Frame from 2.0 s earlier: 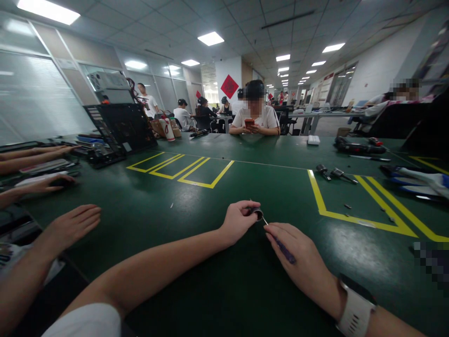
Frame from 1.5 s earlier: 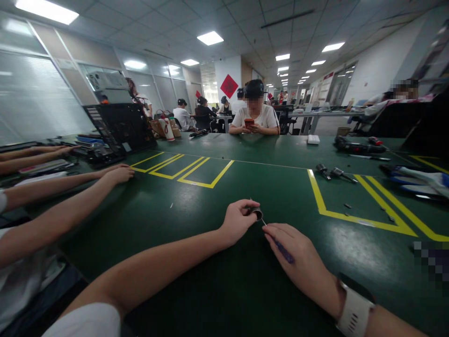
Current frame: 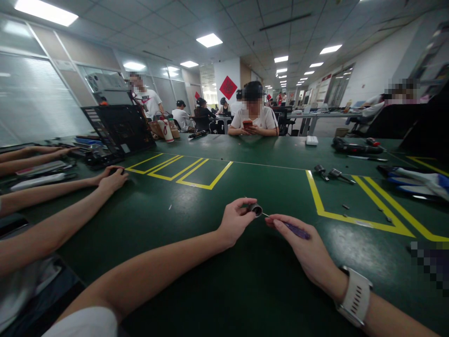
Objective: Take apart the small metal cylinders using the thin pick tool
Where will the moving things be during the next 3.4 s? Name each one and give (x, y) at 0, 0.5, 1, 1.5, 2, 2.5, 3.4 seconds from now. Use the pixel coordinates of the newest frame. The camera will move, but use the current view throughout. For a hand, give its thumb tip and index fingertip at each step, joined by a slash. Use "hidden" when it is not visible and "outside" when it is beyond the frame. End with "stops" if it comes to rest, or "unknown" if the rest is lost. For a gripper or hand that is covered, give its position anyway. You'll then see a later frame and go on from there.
thin pick tool with purple handle: (288, 226) (288, 220) (289, 226) (280, 238) (276, 247) (291, 232) (289, 234)
right hand: (275, 223)/(269, 217) (282, 215)/(274, 212) (277, 221)/(270, 217) (271, 236)/(260, 226) (270, 244)/(255, 233) (277, 227)/(270, 226) (275, 230)/(268, 227)

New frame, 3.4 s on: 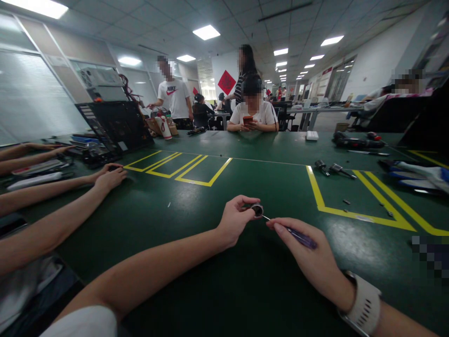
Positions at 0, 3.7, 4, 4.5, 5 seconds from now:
small metal cylinder: (256, 210) (274, 204) (277, 214) (278, 224) (280, 231)
thin pick tool with purple handle: (289, 230) (368, 228) (337, 237) (328, 255) (326, 246)
left hand: (259, 212)/(259, 202) (280, 213)/(279, 199) (291, 228)/(284, 211) (294, 237)/(285, 227) (293, 241)/(285, 234)
right hand: (276, 227)/(267, 223) (372, 225)/(358, 229) (322, 231)/(321, 236) (314, 250)/(309, 262) (318, 235)/(315, 255)

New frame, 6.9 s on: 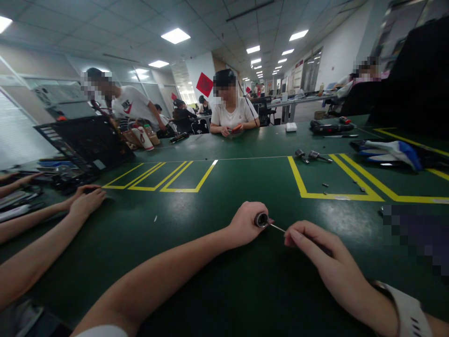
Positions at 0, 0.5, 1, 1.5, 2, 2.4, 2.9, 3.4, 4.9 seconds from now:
right hand: (289, 230)/(287, 244) (294, 222)/(290, 234) (291, 230)/(288, 246) (295, 220)/(290, 232) (290, 228)/(286, 243) (293, 222)/(288, 235) (294, 223)/(288, 236) (292, 221)/(287, 234) (289, 229)/(286, 243)

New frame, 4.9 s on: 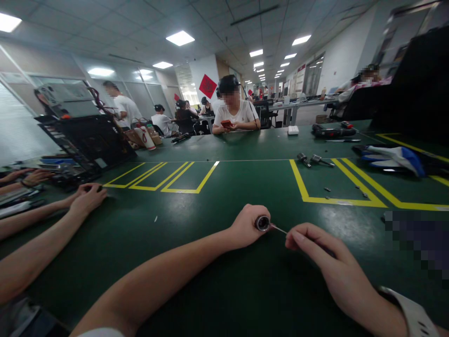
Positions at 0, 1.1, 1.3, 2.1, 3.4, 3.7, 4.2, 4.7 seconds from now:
small metal cylinder: (262, 223) (261, 222) (261, 221) (250, 209) stops
thin pick tool with purple handle: (296, 238) (293, 231) (291, 227) (273, 215) (275, 213) stops
left hand: (276, 229)/(266, 227) (275, 229)/(265, 226) (275, 227)/(265, 225) (261, 214)/(253, 212) (261, 213)/(253, 211) (262, 214)/(253, 212) (260, 212)/(252, 211) (259, 211)/(253, 211)
right hand: (292, 234)/(289, 248) (295, 221)/(290, 234) (287, 214)/(284, 226) (270, 205)/(270, 219) (274, 202)/(272, 211) (274, 202)/(272, 209) (273, 204)/(272, 214) (277, 202)/(275, 210)

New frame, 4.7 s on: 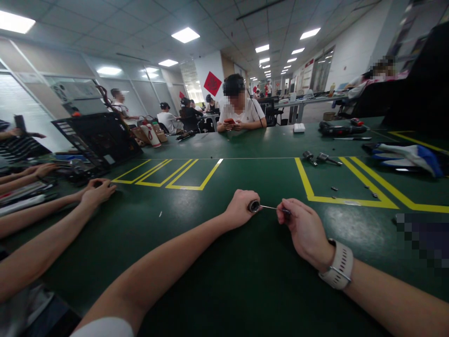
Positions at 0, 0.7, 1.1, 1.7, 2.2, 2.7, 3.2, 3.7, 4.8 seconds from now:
small metal cylinder: (254, 206) (253, 205) (253, 205) (252, 204) (252, 203) stops
left hand: (263, 209)/(256, 209) (266, 212)/(257, 210) (265, 210)/(258, 208) (265, 211)/(258, 209) (260, 208)/(257, 205) (261, 204)/(254, 200) (261, 204)/(254, 202) stops
right hand: (281, 199)/(280, 208) (275, 200)/(274, 207) (273, 203)/(271, 214) (278, 198)/(276, 209) (280, 198)/(280, 209) (283, 198)/(280, 203) (274, 204)/(266, 204) (276, 200)/(267, 201) (279, 201)/(271, 204)

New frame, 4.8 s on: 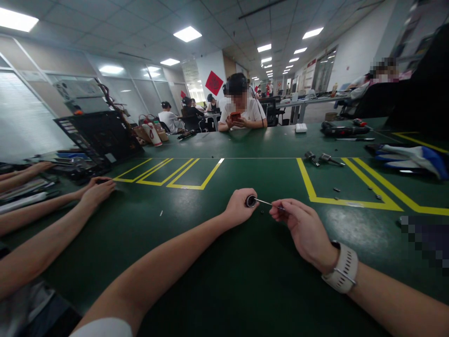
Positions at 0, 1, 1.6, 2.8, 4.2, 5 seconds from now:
thin pick tool with purple handle: (276, 207) (285, 214) (287, 213) (281, 211) (291, 209) (294, 202)
left hand: (259, 204)/(255, 205) (254, 205)/(256, 205) (264, 214)/(264, 212) (264, 208)/(260, 206) (255, 205)/(261, 205) (264, 207)/(263, 200)
right hand: (282, 202)/(273, 205) (284, 207)/(279, 216) (288, 206)/(286, 214) (281, 201)/(277, 211) (288, 198)/(290, 209) (286, 198)/(288, 198)

